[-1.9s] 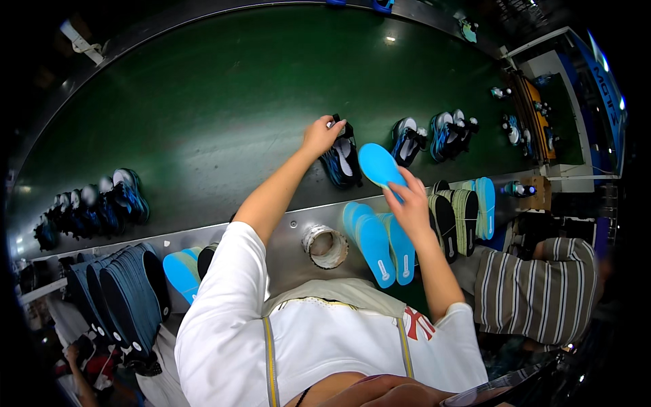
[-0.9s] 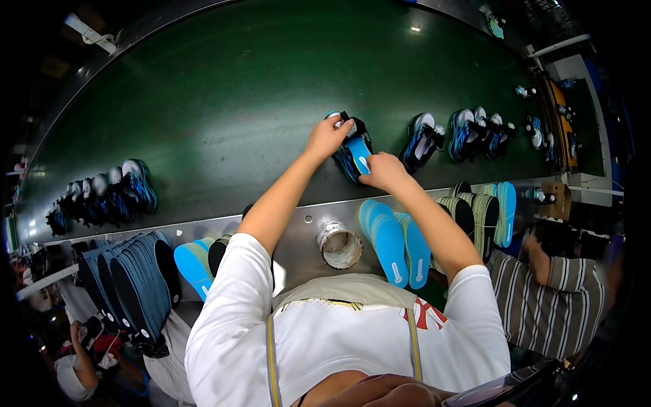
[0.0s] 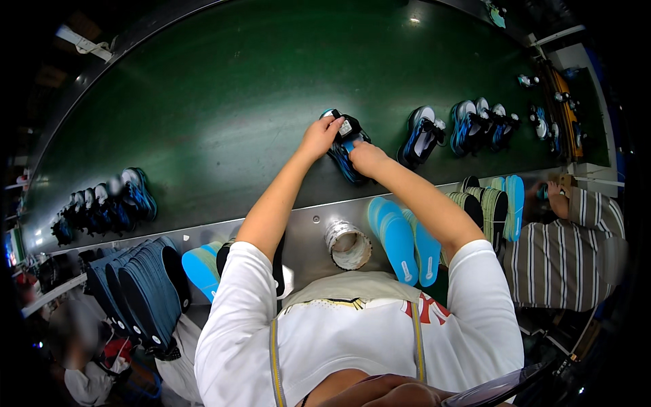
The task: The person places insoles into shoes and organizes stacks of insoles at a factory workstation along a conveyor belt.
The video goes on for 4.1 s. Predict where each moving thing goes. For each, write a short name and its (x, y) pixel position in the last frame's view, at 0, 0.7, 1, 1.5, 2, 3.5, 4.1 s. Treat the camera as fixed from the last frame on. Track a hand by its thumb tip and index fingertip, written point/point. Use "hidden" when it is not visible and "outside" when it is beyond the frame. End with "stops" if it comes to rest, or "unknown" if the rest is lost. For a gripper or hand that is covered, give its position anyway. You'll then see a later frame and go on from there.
black, blue and silver sneaker: (348, 149) (349, 150) (344, 147) (293, 148) stops
black, blue and silver sneaker: (421, 136) (421, 136) (421, 136) (421, 136) (408, 137) (377, 143) (371, 144)
light blue insole: (349, 150) (349, 152) (348, 152) (295, 164) stops
light blue insole: (425, 251) (425, 251) (425, 251) (431, 238) (460, 207) (375, 144) (365, 145)
left hand: (340, 121)/(338, 127) (346, 129)/(341, 115) (340, 131)/(336, 119) (363, 80)/(365, 69) (396, 122)/(404, 104) (373, 121)/(364, 123) (366, 123)/(356, 121)
right hand: (357, 162)/(355, 162) (354, 174)/(359, 171) (353, 180)/(352, 164) (427, 265)/(440, 246) (459, 241)/(462, 232) (382, 158)/(382, 156) (369, 157)/(372, 157)

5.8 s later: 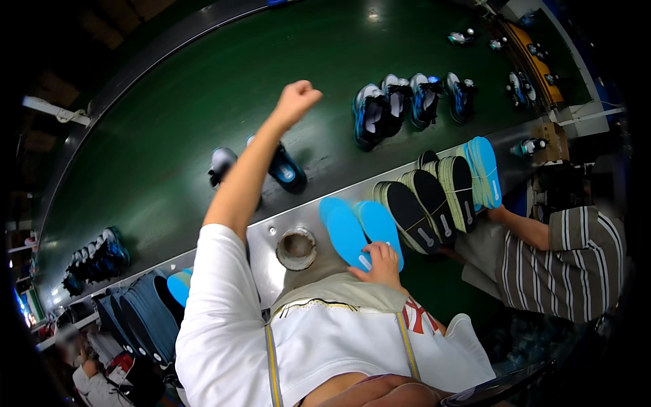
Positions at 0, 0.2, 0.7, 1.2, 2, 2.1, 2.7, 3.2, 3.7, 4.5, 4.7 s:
black, blue and silver sneaker: (368, 116) (363, 119) (320, 136) (308, 148) (304, 149) (305, 151) (302, 151) (302, 151) (299, 153) stops
light blue insole: (347, 234) (360, 237) (362, 158) (312, 145) (309, 147) (309, 150) (307, 153) (305, 152) (303, 160) (294, 157) (294, 157)
light blue insole: hidden hidden (384, 232) (384, 232) (384, 232) (384, 232) (384, 232) (384, 232) (384, 232) (402, 226) (404, 223)
left hand: (318, 94)/(308, 101) (372, 112)/(367, 90) (313, 110)/(299, 105) (297, 126)/(292, 131) (298, 129)/(292, 134) (297, 129)/(292, 134) (291, 132)/(289, 136) (290, 132)/(287, 132) (296, 144)/(283, 132) (282, 142)/(274, 138) (279, 144)/(275, 142)
right hand: (353, 269)/(366, 249) (362, 264)/(373, 239) (370, 185)/(371, 178) (322, 157)/(326, 156) (321, 159)/(321, 158) (319, 159)/(318, 158) (316, 162)/(317, 161) (317, 164)/(319, 162) (316, 188)/(315, 174) (401, 253)/(410, 228) (402, 252)/(411, 225)

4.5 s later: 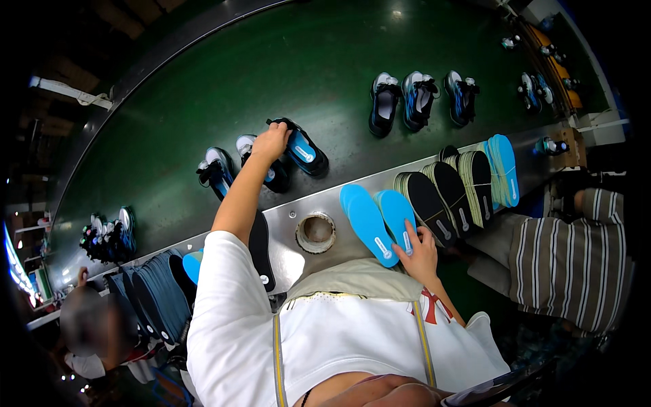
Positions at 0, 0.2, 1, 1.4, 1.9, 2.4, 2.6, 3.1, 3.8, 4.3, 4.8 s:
black, blue and silver sneaker: (300, 148) (302, 147) (274, 147) stops
black, blue and silver sneaker: (384, 104) (384, 104) (380, 105) (345, 120) (337, 129) (332, 131) (333, 130) (328, 132) stops
light blue insole: (398, 221) (400, 218) (409, 213) (408, 171) (355, 139) (339, 134) (340, 132) (337, 128) (330, 136) (327, 135) (333, 139)
light blue insole: (369, 226) (369, 226) (369, 226) (369, 226) (369, 226) (369, 226) (369, 226) (369, 226) (369, 226) (369, 226) (384, 211)
left hand: (289, 134)/(282, 131) (286, 136)/(283, 134) (387, 97)/(385, 76) (352, 103)/(337, 99) (344, 109)/(331, 109) (342, 111)/(332, 111) (338, 109)/(331, 111) (334, 110)/(329, 116) (323, 113)/(318, 118) (322, 114)/(308, 105) (314, 120)/(308, 118)
right hand: (397, 248)/(408, 224) (398, 247)/(408, 221) (419, 246)/(419, 234) (425, 183)/(421, 183) (359, 135)/(360, 136) (350, 138)/(354, 130) (355, 140)/(358, 133) (348, 136)/(350, 135) (337, 142)/(342, 141) (336, 161)/(346, 155) (389, 231)/(395, 209)

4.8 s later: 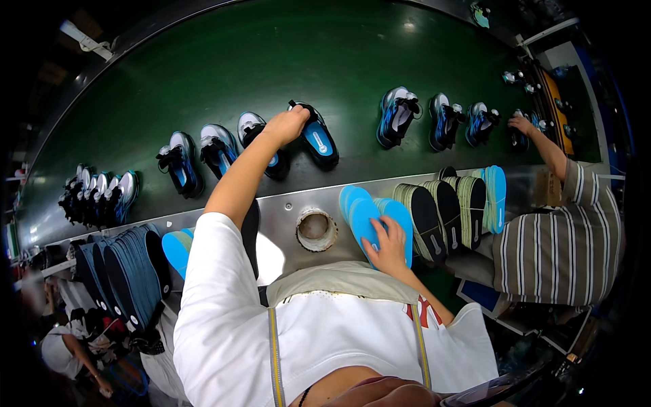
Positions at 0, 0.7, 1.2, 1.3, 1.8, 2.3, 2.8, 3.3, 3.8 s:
black, blue and silver sneaker: (397, 116) (395, 119) (363, 129) (361, 132) (360, 134) (360, 134) (360, 134) (360, 133) (355, 136)
light blue insole: (363, 222) (369, 227) (397, 205) (406, 175) (368, 134) (367, 137) (361, 134) stops
left hand: (307, 119)/(302, 117) (407, 117)/(408, 93) (370, 108)/(353, 102) (367, 109)/(347, 107) (365, 108)/(347, 112) (367, 112)/(349, 111) (368, 111)/(353, 116) (365, 112)/(354, 117) (358, 122)/(353, 110)
right hand: (365, 242)/(374, 221) (367, 261)/(384, 242) (404, 228)/(408, 213) (409, 202)/(414, 189) (373, 146)/(376, 146) (374, 157)/(377, 147) (367, 147)/(366, 147) (364, 151)/(364, 149) (358, 163)/(364, 161)

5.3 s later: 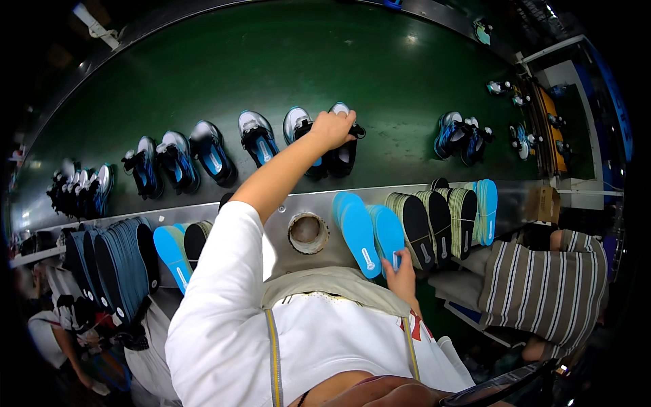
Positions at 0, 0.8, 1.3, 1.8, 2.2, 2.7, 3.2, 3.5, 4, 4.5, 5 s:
black, blue and silver sneaker: (450, 135) (450, 135) (450, 135) (450, 135) (450, 135) (450, 135) (450, 135) (449, 136) (382, 134) (386, 137) (380, 140)
light blue insole: (389, 237) (354, 144) (357, 148) (350, 146) (349, 148) (350, 149) (362, 150) (362, 157) stops
light blue insole: (358, 234) (358, 234) (358, 234) (358, 234) (358, 234) (358, 234) (358, 234) (358, 234) (358, 234) (379, 227) (401, 167)
left hand: (353, 137)/(348, 118) (360, 128)/(346, 125) (360, 127)/(342, 129) (358, 126)/(341, 129) (353, 127)/(340, 129) (351, 127)/(337, 125) (347, 131)/(349, 124) (340, 138)/(340, 127) (341, 132)/(339, 129) (372, 100)/(370, 106) (387, 124)/(376, 114)
right hand: (386, 263)/(401, 251) (357, 157)/(360, 156) (364, 167)/(368, 165) (352, 158)/(353, 157) (347, 158)/(348, 156) (349, 165)/(353, 162) (368, 170)/(366, 159) (444, 153)/(453, 147) (387, 179)/(389, 162) (390, 258)/(405, 246) (419, 186)/(423, 180)

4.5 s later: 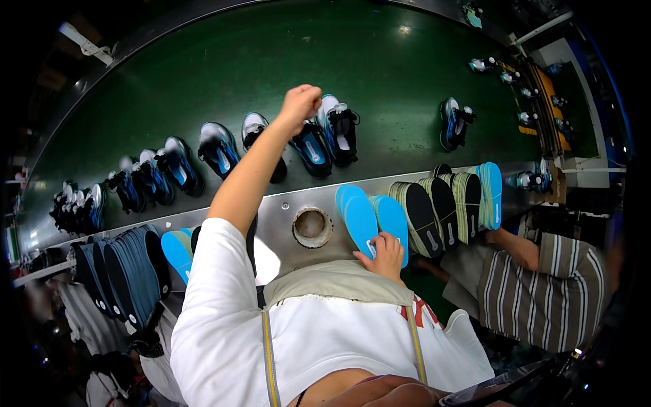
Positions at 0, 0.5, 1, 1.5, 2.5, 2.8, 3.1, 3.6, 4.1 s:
black, blue and silver sneaker: (455, 124) (455, 124) (455, 124) (455, 124) (455, 124) (455, 124) (455, 124) (433, 125) (360, 131)
light blue insole: (359, 222) (374, 158) (343, 136) (343, 139) (338, 139) (340, 140) (340, 148) stops
left hand: (319, 94)/(317, 100) (347, 115)/(335, 106) (345, 111)/(331, 116) (346, 114)/(332, 118) (341, 111)/(326, 106) (339, 117)/(334, 109) (331, 132)/(328, 114) (330, 124)/(325, 116) (328, 109)/(321, 111)
right hand: (358, 256)/(374, 243) (381, 178)/(385, 172) (340, 144)/(343, 141) (348, 152)/(350, 150) (344, 156)/(344, 153) (332, 162)/(340, 161) (389, 143)/(391, 128) (424, 138)/(426, 135) (381, 187)/(388, 167)

